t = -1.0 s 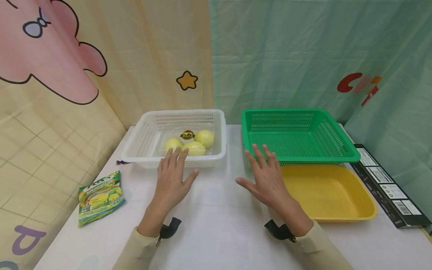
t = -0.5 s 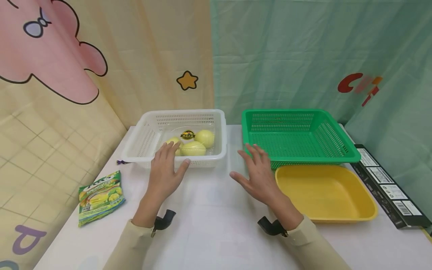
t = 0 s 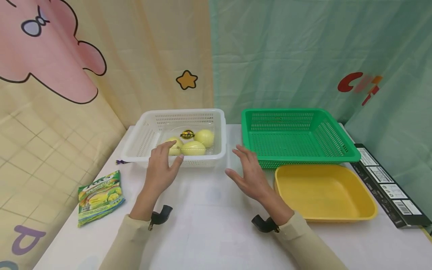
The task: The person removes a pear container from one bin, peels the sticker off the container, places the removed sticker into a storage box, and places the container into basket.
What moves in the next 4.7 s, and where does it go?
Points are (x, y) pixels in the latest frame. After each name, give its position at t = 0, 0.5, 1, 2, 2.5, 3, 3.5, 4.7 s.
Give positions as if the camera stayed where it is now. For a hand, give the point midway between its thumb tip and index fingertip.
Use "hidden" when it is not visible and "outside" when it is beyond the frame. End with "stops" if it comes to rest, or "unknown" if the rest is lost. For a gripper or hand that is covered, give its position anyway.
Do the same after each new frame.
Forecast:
left hand: (176, 149) (168, 145) (165, 140) (162, 137) (161, 136) (160, 135) (161, 137) (162, 130)
right hand: (228, 161) (223, 158) (220, 152) (219, 146) stops

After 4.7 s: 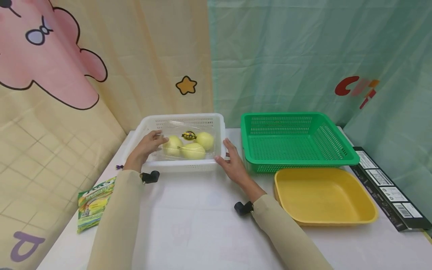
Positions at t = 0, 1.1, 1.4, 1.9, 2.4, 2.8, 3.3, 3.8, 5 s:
clear plastic container of pears: (187, 143) (188, 140) (188, 140) (187, 139) (180, 134) (173, 133) (168, 142) (173, 162) (195, 208)
black and yellow sticker: (189, 135) (191, 134) (190, 134) (188, 134) (180, 126) (172, 125) (167, 133) (170, 155) (192, 201)
left hand: (162, 134) (165, 132) (164, 131) (161, 130) (150, 125) (138, 126) (130, 138) (131, 165) (155, 208)

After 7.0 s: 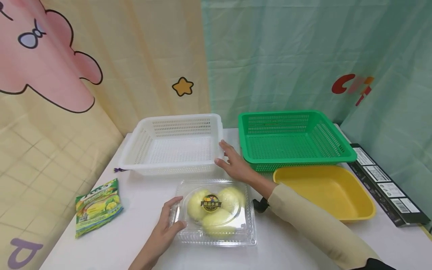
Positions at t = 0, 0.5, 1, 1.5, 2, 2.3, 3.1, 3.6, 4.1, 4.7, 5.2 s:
black and yellow sticker: (211, 202) (211, 202) (211, 202) (211, 202) (211, 202) (211, 202) (211, 203) (211, 202) (211, 203) (214, 197) (231, 187)
right hand: (216, 151) (215, 161) (209, 177) (206, 194) (207, 201) (207, 205) (209, 208) (210, 207) (211, 205) (215, 200) (231, 191)

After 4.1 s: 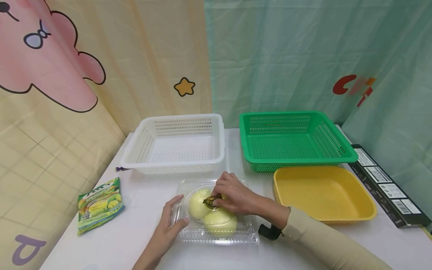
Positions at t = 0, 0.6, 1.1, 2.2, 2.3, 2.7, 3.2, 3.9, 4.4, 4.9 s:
black and yellow sticker: (212, 202) (215, 196) (231, 187) (294, 178) (297, 179) (306, 185) (312, 193) stops
right hand: (212, 204) (216, 199) (232, 191) (295, 182) (298, 183) (307, 188) (312, 196) (311, 196) (309, 193) (310, 192)

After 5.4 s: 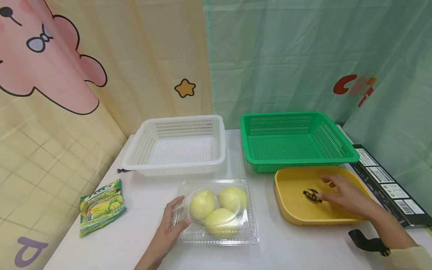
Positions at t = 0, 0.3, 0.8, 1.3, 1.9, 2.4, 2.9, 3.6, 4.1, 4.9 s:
right hand: (319, 188) (327, 181) (339, 167) (349, 151) (349, 144) (346, 147) stops

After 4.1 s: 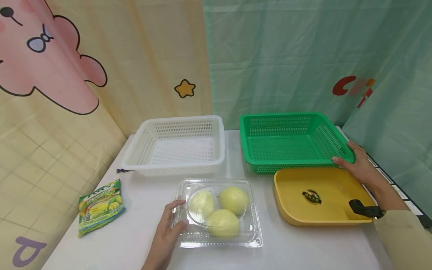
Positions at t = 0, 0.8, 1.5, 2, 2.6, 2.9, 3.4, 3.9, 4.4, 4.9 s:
clear plastic container of pears: (218, 211) (214, 205) (223, 182) (238, 166) (253, 147) (259, 140) (268, 133) (276, 128) (283, 129) (285, 134)
left hand: (185, 211) (175, 204) (180, 180) (197, 163) (214, 144) (223, 136) (236, 126) (246, 121) (255, 120) (262, 123)

